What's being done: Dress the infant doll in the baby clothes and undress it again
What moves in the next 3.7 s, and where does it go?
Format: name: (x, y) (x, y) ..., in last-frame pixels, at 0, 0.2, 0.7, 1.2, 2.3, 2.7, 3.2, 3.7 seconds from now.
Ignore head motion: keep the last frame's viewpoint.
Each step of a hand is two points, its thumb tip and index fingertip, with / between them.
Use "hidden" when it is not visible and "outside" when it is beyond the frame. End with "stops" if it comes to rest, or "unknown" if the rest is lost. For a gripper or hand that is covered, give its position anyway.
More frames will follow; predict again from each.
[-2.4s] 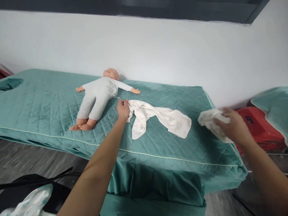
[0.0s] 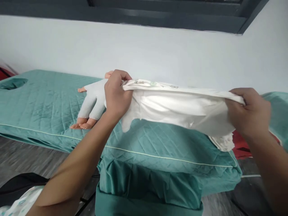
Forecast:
white baby shirt: (178, 108) (168, 120) (161, 123) (161, 115) (163, 109) stops
left hand: (127, 84)/(127, 80) (136, 95)/(138, 93) (151, 112)/(150, 108) (155, 105)/(151, 97) (155, 97)/(150, 96) (160, 106)/(154, 101) (142, 121)/(145, 117) (135, 107)/(134, 101)
right hand: (229, 100)/(225, 93) (202, 105)/(200, 102) (161, 114)/(164, 110) (164, 108)/(170, 98) (164, 101)/(168, 97) (163, 105)/(168, 100) (167, 134)/(169, 122) (150, 103)/(153, 98)

